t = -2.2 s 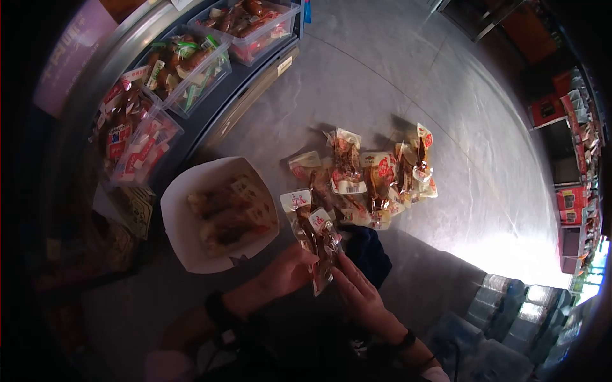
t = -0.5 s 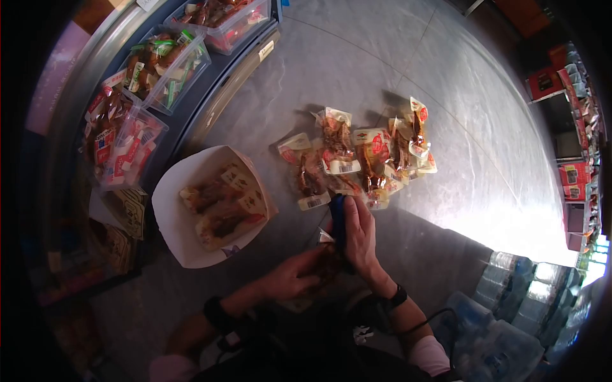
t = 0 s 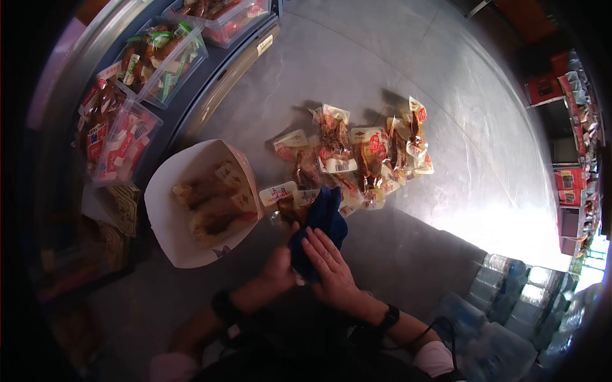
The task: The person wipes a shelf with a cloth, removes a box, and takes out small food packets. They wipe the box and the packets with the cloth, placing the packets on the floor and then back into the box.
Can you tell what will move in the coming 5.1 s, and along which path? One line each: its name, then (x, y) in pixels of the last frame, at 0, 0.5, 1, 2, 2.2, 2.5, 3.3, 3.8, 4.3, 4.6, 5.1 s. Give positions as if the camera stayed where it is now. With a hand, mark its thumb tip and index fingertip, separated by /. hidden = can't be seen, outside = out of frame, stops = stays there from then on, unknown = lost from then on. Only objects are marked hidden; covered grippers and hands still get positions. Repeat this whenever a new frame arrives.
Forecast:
dark blue cloth: (323, 224) (367, 267) (363, 267) (351, 267) (351, 267) (351, 267) (371, 236) (356, 217) (369, 233) (366, 237) (333, 261)
pair of sealed snack packets: (290, 208) (331, 247) (328, 243) (303, 248) (296, 248) (299, 243) (298, 242) (306, 258) (301, 245) (290, 231) (295, 231)
sealed snack packet: (335, 138) (335, 138) (335, 138) (335, 138) (334, 134) (378, 232) (334, 230) (334, 255) (334, 239) (327, 222) (336, 226)
left hand: (293, 227)/(315, 226) (326, 251)/(332, 242) (325, 266)/(296, 220) (301, 251)/(313, 244) (293, 257)/(308, 244) (299, 249)/(311, 240) (316, 264)/(314, 240) (319, 280)/(319, 252) (312, 265)/(314, 243) (307, 250)/(308, 232) (297, 239)/(306, 228)
right hand: (312, 273)/(305, 240) (373, 257)/(354, 243) (331, 266)/(310, 261) (343, 176)/(344, 155) (351, 171)/(344, 153) (412, 191)/(403, 185) (377, 237)/(381, 222) (359, 224)/(353, 204) (345, 235)/(348, 230) (367, 233)/(360, 224) (331, 310)/(321, 295)

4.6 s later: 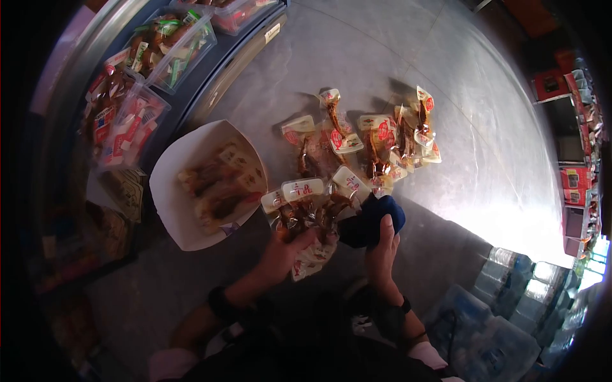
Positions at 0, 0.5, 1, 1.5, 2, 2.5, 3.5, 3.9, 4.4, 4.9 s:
dark blue cloth: (375, 221) (341, 246) (334, 253) (327, 260) (321, 266) (321, 266) (335, 248) (341, 236) (320, 209) (354, 225)
pair of sealed snack packets: (296, 218) (302, 218) (315, 230) (324, 217) (302, 149) (221, 181) stops
sealed snack packet: (335, 208) (343, 212) (369, 230) (350, 223) (320, 163) (228, 196) stops
sealed snack packet: (338, 120) (338, 120) (338, 120) (338, 120) hidden hidden (303, 202) (301, 217) (314, 242) (321, 243)
left hand: (314, 233)/(316, 216) (304, 222)/(313, 212) (320, 244)/(325, 224) (317, 234)/(332, 221) (316, 282)/(319, 223) (295, 258)/(296, 226) (305, 208)/(311, 194) (307, 225)/(310, 203) (323, 254)/(331, 225) (319, 247)/(328, 236)
right hand: (376, 217)/(368, 209) (337, 297)/(327, 281) (370, 241)/(369, 233) (333, 251)/(364, 212) (241, 210)/(248, 158) (213, 156)/(205, 115) (333, 263)/(329, 248) (344, 234)/(343, 226) (321, 210)/(334, 180) (340, 233)/(351, 213)

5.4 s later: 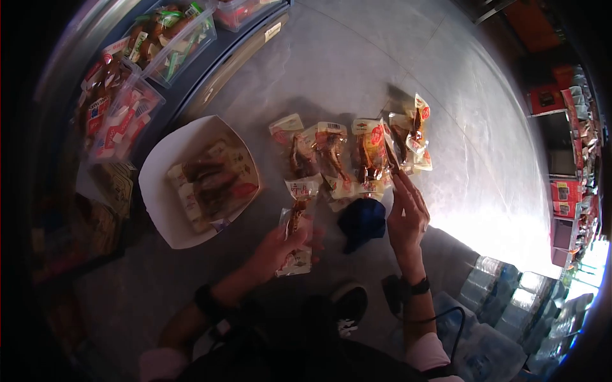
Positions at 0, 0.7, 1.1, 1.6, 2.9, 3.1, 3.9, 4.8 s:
dark blue cloth: (362, 223) (356, 220) (320, 189) (375, 213) (312, 220) (328, 221) (345, 230) (352, 238)
sealed snack packet: (298, 222) (279, 209) (309, 238) (292, 214) (297, 205) (306, 227) (287, 225) (284, 224)
sealed snack packet: (392, 153) (303, 212) (328, 245) (323, 216) hidden hidden (305, 236) (300, 228)
sealed snack packet: (369, 150) (369, 150) (369, 150) (369, 150) (369, 150) (369, 150) (352, 203) (311, 230)
left hand: (305, 231)/(312, 216) (297, 233)/(294, 203) (315, 271)/(317, 228) (306, 240)/(303, 207) (314, 271)/(313, 224) (319, 273)/(320, 232) (300, 242)/(308, 227) (311, 261)/(317, 231)
right hand: (392, 194)/(389, 178) (352, 224)/(358, 204) (336, 187)/(329, 173) (366, 210)/(378, 199) (300, 270)/(302, 229) (326, 221)/(328, 197) (381, 213)/(386, 197) (340, 248)/(350, 224)

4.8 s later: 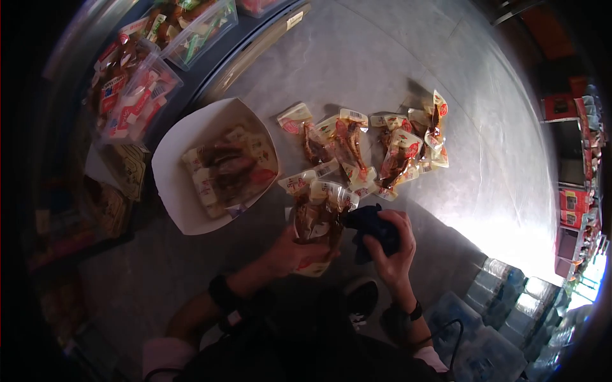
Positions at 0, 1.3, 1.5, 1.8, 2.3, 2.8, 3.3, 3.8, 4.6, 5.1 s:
dark blue cloth: (373, 229) (379, 223) (379, 223) (388, 228) (396, 232) (361, 225) (373, 216) (389, 209) stops
sealed snack packet: (304, 212) (304, 204) (313, 205) (320, 223) (301, 212) (314, 219) (299, 220) (294, 220) (295, 206) (284, 199)
sealed snack packet: (318, 218) (322, 206) (331, 204) (327, 208) (320, 214) (318, 218) (315, 222) (313, 219) hidden hidden
sealed snack packet: (330, 220) (342, 210) (348, 206) (343, 212) (335, 220) (332, 225) (330, 229) (329, 223) hidden hidden
sealed snack packet: (398, 163) (408, 178) (358, 245) (347, 239) (355, 230) (352, 234) (349, 238) (347, 232) (350, 216) (352, 207)
sealed snack packet: (355, 147) (355, 147) (355, 147) (355, 147) (355, 147) (355, 147) (355, 147) (355, 147) (346, 208) (323, 221)
left hand: (327, 252)/(334, 222) (335, 237)/(345, 217) (331, 230)/(336, 223) (338, 269)/(346, 244) (335, 261)/(341, 230) (331, 264)/(331, 219) (318, 273)/(329, 237) (323, 266)/(334, 237) (332, 250)/(336, 228) (327, 245)/(325, 226)
right hand: (359, 239)/(370, 216) (409, 189)/(404, 183) (378, 231)/(367, 228) (355, 235)/(356, 226) (362, 228)/(366, 212) (334, 230)/(349, 210) (370, 200)/(377, 195) (385, 169)/(386, 158) (374, 234)/(380, 227) (347, 265)/(352, 235)

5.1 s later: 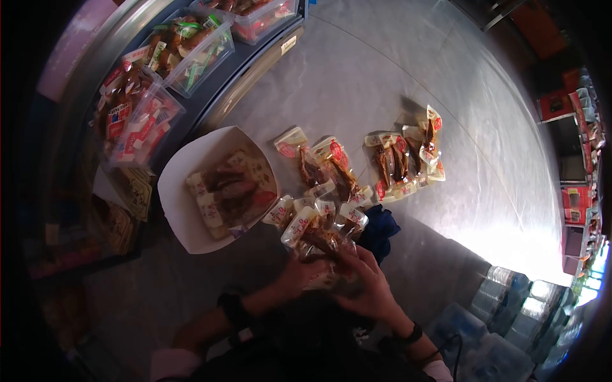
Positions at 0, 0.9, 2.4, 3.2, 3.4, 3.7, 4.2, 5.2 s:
dark blue cloth: (379, 231) (379, 231) (339, 239) (387, 224) stops
sealed snack packet: (284, 220) (286, 231) (307, 218) (307, 242) (317, 243) (322, 246) (335, 180) hidden
sealed snack packet: hidden (304, 226) hidden (323, 238) (331, 241) (337, 242) (347, 177) hidden
sealed snack packet: hidden (322, 227) hidden (339, 233) (346, 238) (350, 242) (357, 178) hidden
sealed snack packet: (348, 225) (341, 229) hidden (354, 236) (358, 238) (363, 244) (367, 178) hidden
sealed snack packet: (320, 240) (343, 242) hidden (343, 253) (348, 258) (360, 256) (374, 188) (234, 183)
left hand: (326, 262)/(324, 245) (329, 263)/(329, 249) (332, 282)/(344, 255) (337, 285)/(336, 241) (335, 284)/(335, 234) (339, 289)/(350, 252) (307, 305)/(321, 263) (226, 206)/(217, 160)
right hand: (345, 281)/(349, 253) (344, 270)/(338, 266) (341, 250)/(341, 232) (330, 271)/(343, 228) (327, 276)/(339, 234) (331, 287)/(341, 244) (338, 235)/(352, 163) (334, 202)/(325, 174)

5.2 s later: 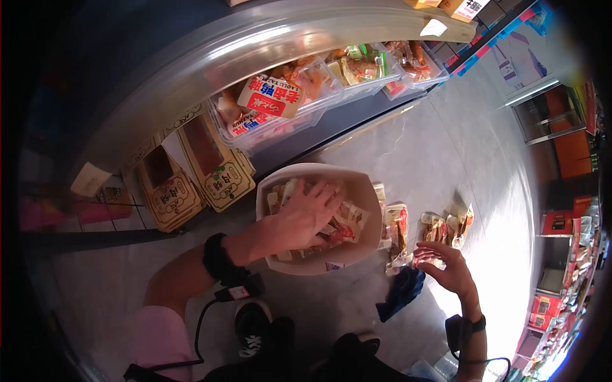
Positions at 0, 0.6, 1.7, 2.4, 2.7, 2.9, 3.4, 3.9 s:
dark blue cloth: (402, 292) (402, 292) (402, 292) (402, 292) (402, 292) (404, 288) (382, 291) (396, 271)
sealed snack packet: (398, 236) (399, 237) (353, 289) (347, 294) (375, 330) (351, 299) (351, 296) (355, 307)
sealed snack packet: (382, 215) (382, 215) (384, 216) (369, 278) (374, 283) (378, 287) (375, 267) (390, 284)
sealed snack packet: hidden hidden (414, 235) (401, 244) (389, 311) (369, 297) (367, 281) (377, 296)
left hand: (321, 235)/(339, 194) (340, 256)/(353, 201) (357, 307)/(359, 296) (357, 307)/(360, 289) (376, 318)/(387, 311) (362, 317)/(368, 299) (365, 310)/(379, 290) (374, 319)/(381, 296)
right hand: (419, 267)/(419, 245) (404, 269)/(413, 258) (393, 250)/(392, 237) (400, 266)/(413, 256) (401, 310)/(401, 299) (411, 289)/(416, 280) (397, 304)/(401, 291) (421, 263)/(411, 258)

